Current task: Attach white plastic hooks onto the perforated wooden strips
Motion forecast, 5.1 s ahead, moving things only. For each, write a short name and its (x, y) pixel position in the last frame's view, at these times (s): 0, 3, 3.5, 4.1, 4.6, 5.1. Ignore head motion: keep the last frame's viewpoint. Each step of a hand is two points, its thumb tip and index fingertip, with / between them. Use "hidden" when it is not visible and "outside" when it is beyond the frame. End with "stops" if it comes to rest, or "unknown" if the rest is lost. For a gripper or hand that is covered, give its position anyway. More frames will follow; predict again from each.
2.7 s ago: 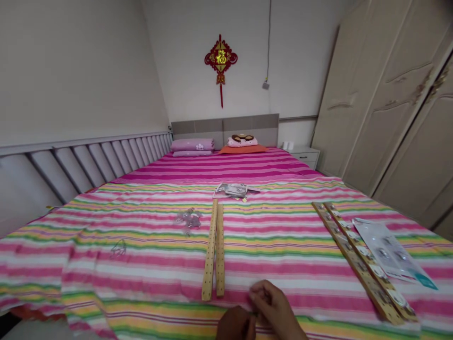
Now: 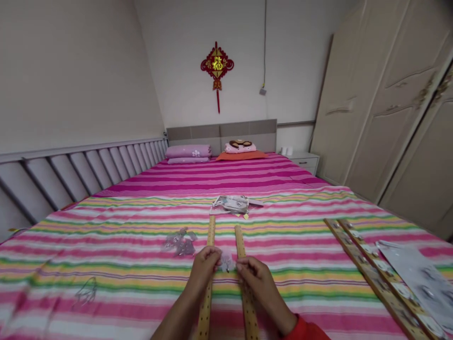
clear adhesive hook: (226, 262) (239, 234) stops
left hand: (222, 250)/(220, 255) (235, 228)/(232, 230) (235, 226)/(232, 230) (209, 246)/(210, 245) (185, 252)/(192, 249) (188, 247)/(191, 250)
right hand: (237, 263)/(237, 267) (241, 228)/(242, 235) (241, 229)/(244, 236) (248, 237)/(249, 248) (256, 267)/(259, 275) (255, 267)/(257, 275)

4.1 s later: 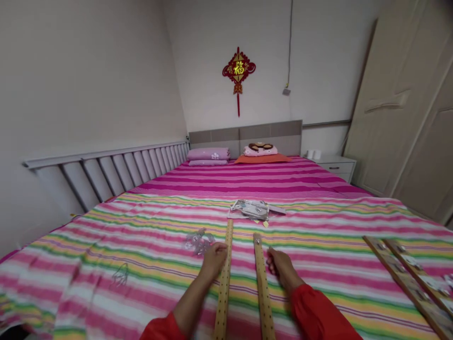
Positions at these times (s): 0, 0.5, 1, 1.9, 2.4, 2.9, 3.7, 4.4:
clear adhesive hook: hidden hidden hidden (202, 248) (205, 256) (239, 284) (271, 304) (265, 273)
left hand: (227, 250)/(228, 249) (203, 253)/(210, 250) (207, 248)/(209, 251) (204, 253)/(206, 254) (206, 258)/(202, 259) (237, 285)/(239, 283) (272, 330)/(267, 319) (260, 269)/(256, 270)
right hand: (268, 245)/(270, 258) (277, 280)/(280, 289) (277, 280)/(278, 289) (276, 280)/(279, 289) (277, 281)/(280, 291) (262, 303)/(263, 307) (282, 304)/(282, 315) (268, 262)/(272, 267)

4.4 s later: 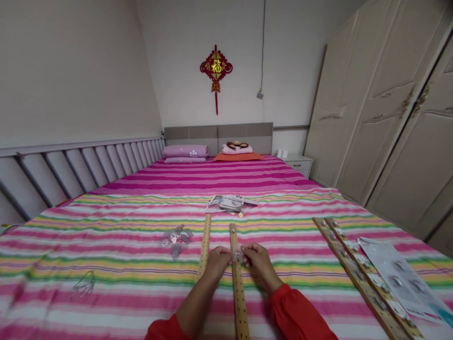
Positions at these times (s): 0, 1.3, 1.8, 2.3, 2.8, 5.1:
clear adhesive hook: (238, 256) (235, 243) stops
clear adhesive hook: hidden hidden hidden hidden (175, 254) (165, 271)
left hand: (234, 254)/(231, 256) (231, 243)/(230, 247) (232, 242)/(234, 237) (234, 244)/(236, 238) (178, 259)/(174, 259) (159, 278)/(160, 279)
right hand: (241, 247)/(244, 251) (238, 237)/(240, 239) (235, 235)/(240, 241) unknown

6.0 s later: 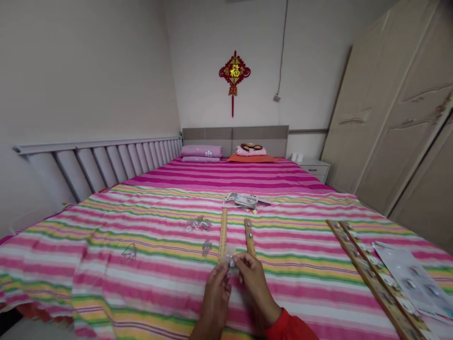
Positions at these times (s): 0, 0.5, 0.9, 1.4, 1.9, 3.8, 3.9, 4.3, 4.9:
clear adhesive hook: (231, 263) (252, 256) (253, 253) (252, 249) stops
left hand: (229, 265)/(225, 264) (249, 253)/(247, 255) (250, 250)/(249, 249) (250, 246)/(247, 247) (251, 245)/(247, 247) (248, 239)/(247, 248) (244, 243)/(242, 250) (208, 253)/(208, 252) (202, 252)/(201, 255)
right hand: (233, 256)/(234, 263) (256, 255)/(258, 263) (258, 250)/(259, 253) (257, 245)/(258, 249) (256, 245)/(258, 249) (255, 246)/(258, 251) (257, 245)/(261, 254) (260, 245)/(262, 254) (237, 245)/(238, 250)

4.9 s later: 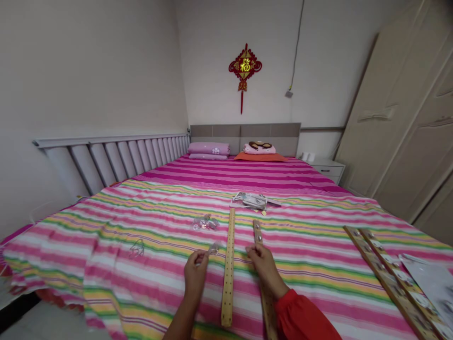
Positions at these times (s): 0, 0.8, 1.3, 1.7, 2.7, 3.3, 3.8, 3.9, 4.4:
clear adhesive hook: (212, 249) (214, 255) (209, 249) (208, 254) (209, 257) (242, 289) (260, 300) (262, 306) (273, 303)
left hand: (210, 252)/(208, 255) (209, 258)/(208, 259) (204, 253)/(205, 252) (206, 258)/(206, 259) (208, 257)/(206, 258) (243, 284)/(229, 247) (254, 296)/(243, 251) (258, 302)/(252, 254) (271, 291)/(267, 262)
right hand: (247, 248)/(248, 253) (222, 255)/(222, 259) (216, 252)/(218, 257) (209, 255)/(212, 263) (227, 244)/(224, 239) (248, 286)/(244, 269) (270, 299)/(265, 272) (274, 301)/(266, 286) (279, 304)/(280, 313)

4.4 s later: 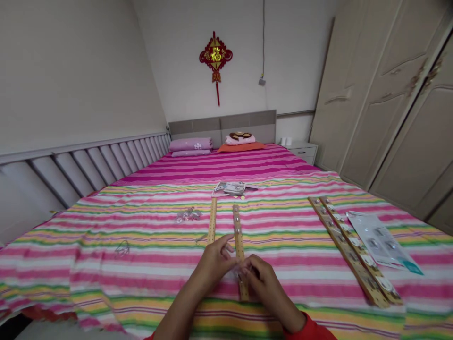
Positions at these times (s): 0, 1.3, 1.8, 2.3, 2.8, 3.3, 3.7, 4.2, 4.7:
clear adhesive hook: (240, 267) (240, 245) stops
clear adhesive hook: (202, 237) (202, 237) (202, 237) (202, 237) (202, 237) (202, 237) (202, 236) (195, 235) (212, 249)
left hand: (236, 258)/(235, 237) (235, 240)/(236, 242) (236, 240)/(235, 242) (236, 241)/(235, 243) (237, 239)/(234, 244) (236, 234)/(235, 243) (204, 236)/(203, 235) (194, 235)/(195, 238) (209, 250)/(210, 253)

